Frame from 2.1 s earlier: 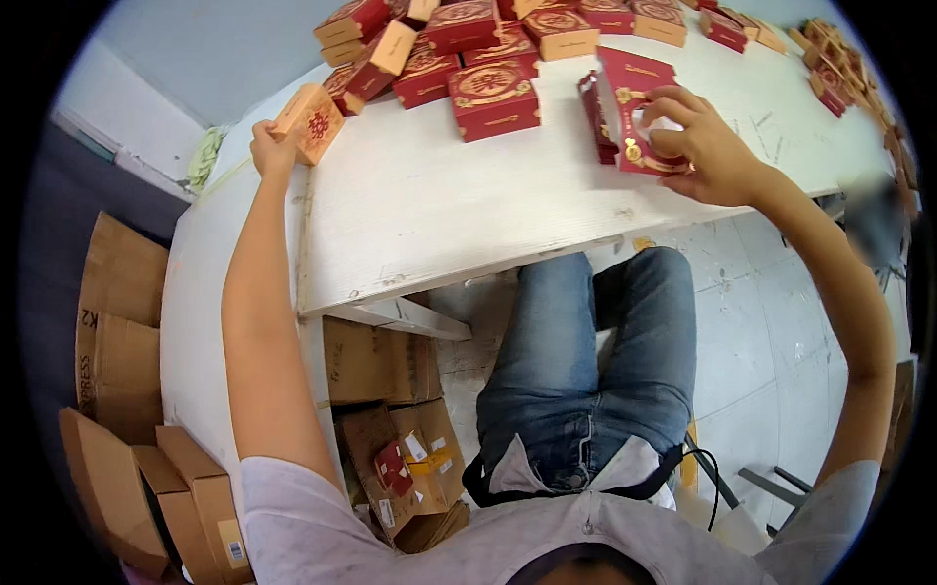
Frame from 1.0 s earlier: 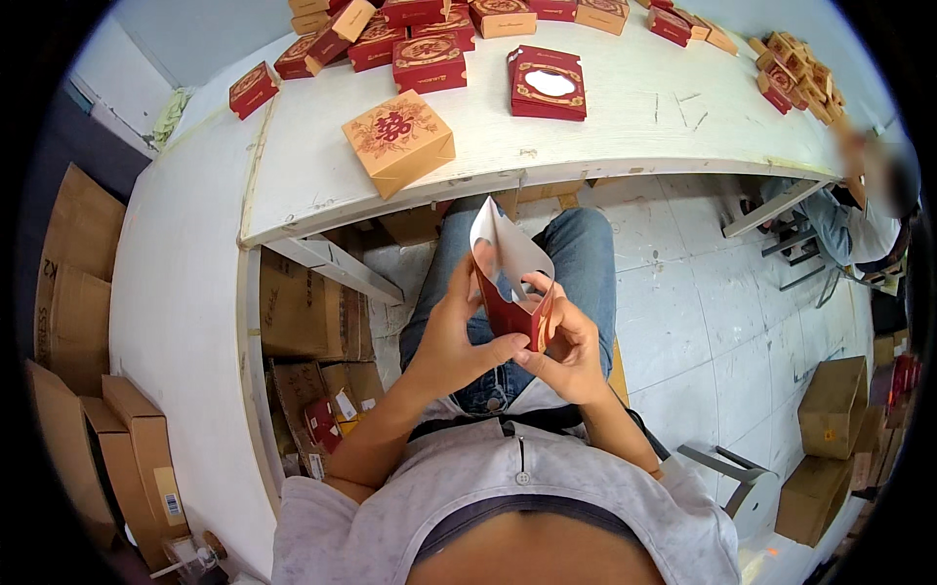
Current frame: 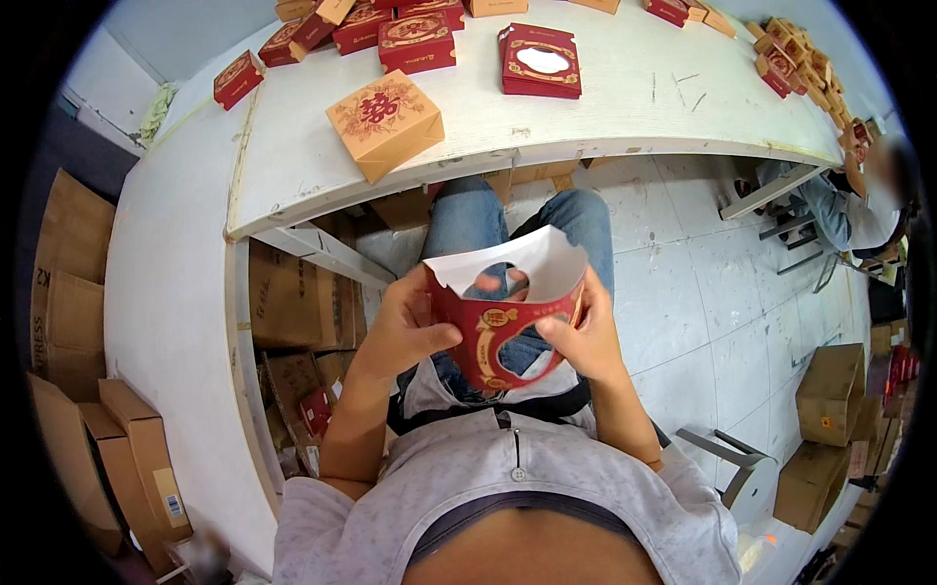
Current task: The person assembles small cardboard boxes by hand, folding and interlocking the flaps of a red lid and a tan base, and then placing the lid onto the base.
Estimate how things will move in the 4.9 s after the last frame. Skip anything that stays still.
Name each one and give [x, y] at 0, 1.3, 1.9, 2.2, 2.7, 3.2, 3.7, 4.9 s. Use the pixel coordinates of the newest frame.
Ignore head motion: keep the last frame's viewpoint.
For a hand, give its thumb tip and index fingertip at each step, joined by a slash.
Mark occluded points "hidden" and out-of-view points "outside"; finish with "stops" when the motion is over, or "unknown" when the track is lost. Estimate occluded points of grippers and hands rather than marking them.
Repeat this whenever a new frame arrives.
tan box with red floral print: [385, 121] [385, 121] [416, 135] [455, 271] [464, 309] [451, 322] [437, 307] [413, 218]
red sleeve lid with window: [507, 314] [518, 271] [576, 247] [581, 278] [596, 280] [585, 296] [575, 303] [545, 200]
left hand: [465, 342]/[469, 258] [393, 182]/[321, 125] [396, 194]/[383, 110] [414, 315]/[426, 262] [421, 347]/[425, 328] [419, 364]/[400, 301] [412, 360]/[393, 272] [424, 280]/[379, 186]
right hand: [530, 323]/[542, 246] [537, 271]/[550, 202] [608, 234]/[581, 222] [605, 253]/[582, 212] [615, 260]/[603, 202] [614, 259]/[583, 221] [593, 295]/[564, 286] [584, 189]/[566, 157]

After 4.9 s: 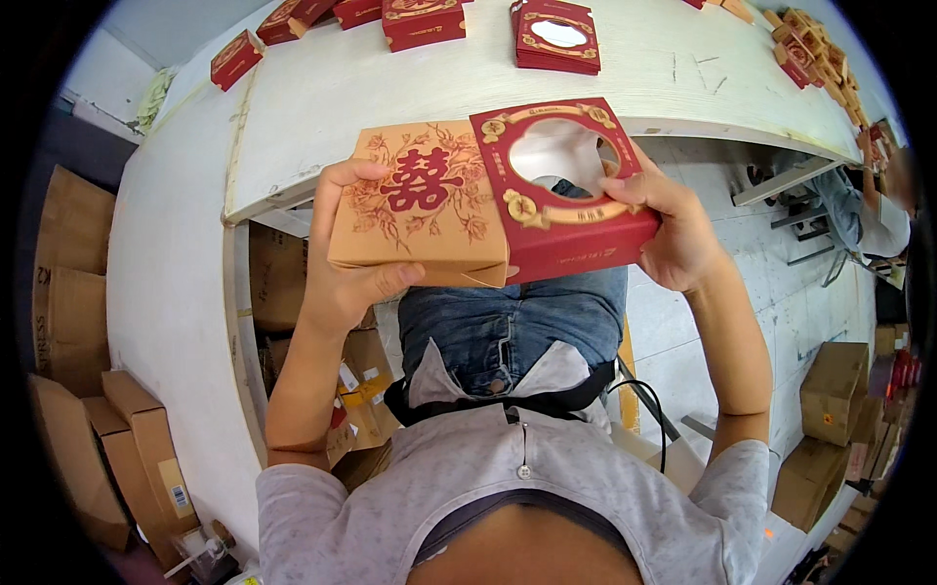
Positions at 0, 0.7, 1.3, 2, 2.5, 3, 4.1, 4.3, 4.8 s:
tan box with red floral print: [419, 202] [442, 232] [451, 231] [463, 235] [459, 266] [526, 293] [537, 344] [541, 345] [535, 349]
red sleeve lid with window: [564, 183] [593, 192] [620, 198] [605, 183] [579, 185] [546, 164] [563, 207] [570, 207] [579, 214]
left hand: [431, 270]/[382, 166] [451, 310]/[377, 207] [464, 315]/[392, 209] [477, 318]/[403, 230] [444, 311]/[373, 179] [481, 282]/[448, 274] [527, 321]/[477, 216] stops
right hand: [609, 173]/[586, 137] [625, 285]/[617, 226] [655, 309]/[623, 226] [644, 250]/[607, 179] [618, 248]/[595, 193] [591, 171]/[621, 131] [623, 217]/[655, 137] [633, 224]/[667, 141] [637, 235]/[677, 161]

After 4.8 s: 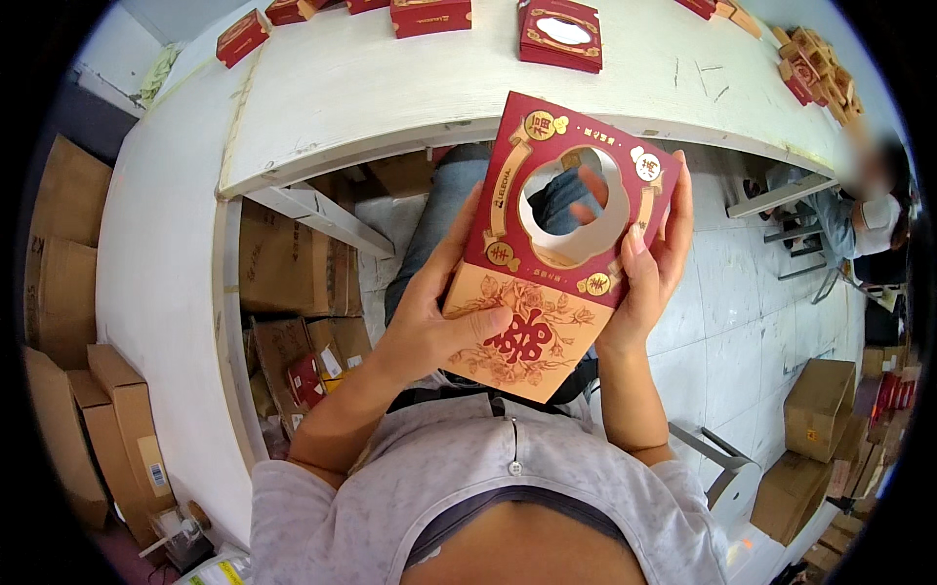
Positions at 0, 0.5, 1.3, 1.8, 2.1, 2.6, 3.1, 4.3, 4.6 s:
tan box with red floral print: [521, 333] [501, 316] [489, 316] [485, 317] [483, 316] [463, 313] [423, 291] [452, 254] [446, 259]
red sleeve lid with window: [572, 202] [579, 186] [561, 192] [555, 192] [557, 204] [543, 218] [538, 253] [527, 257] [523, 267]
left hand: [515, 312]/[477, 195] [492, 303]/[463, 173] [484, 302]/[458, 172] [482, 297]/[457, 174] [481, 302]/[463, 181] [471, 292]/[463, 186] [444, 275]/[476, 190] [425, 212]/[431, 167] [425, 219]/[427, 178]
right hand: [629, 225]/[673, 157] [627, 226]/[649, 170] [611, 227]/[616, 177] [591, 250]/[639, 175] [581, 259]/[632, 186] [554, 274]/[609, 215] [599, 237]/[607, 151] [553, 269]/[586, 183] [549, 285]/[583, 192]

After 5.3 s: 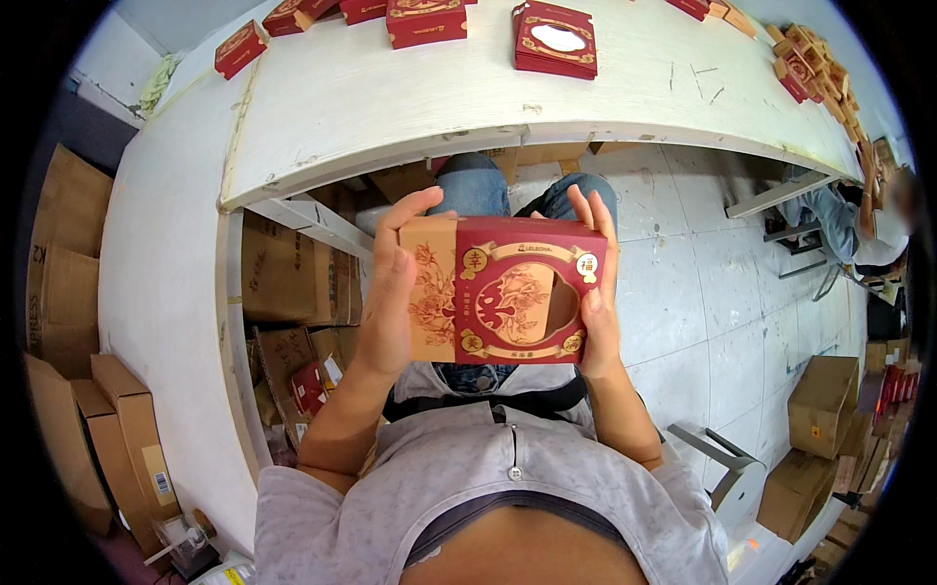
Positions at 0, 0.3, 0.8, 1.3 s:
tan box with red floral print: [447, 294] [519, 311] [526, 302] [555, 247]
red sleeve lid with window: [524, 294] [522, 300] [527, 294] [555, 239]
left hand: [407, 246]/[435, 194] [442, 265]/[473, 201] [527, 312]/[486, 207] [547, 252]/[522, 137]
right hand: [594, 293]/[591, 197] [570, 305]/[593, 205] [548, 293]/[584, 200] [580, 269]/[606, 202]

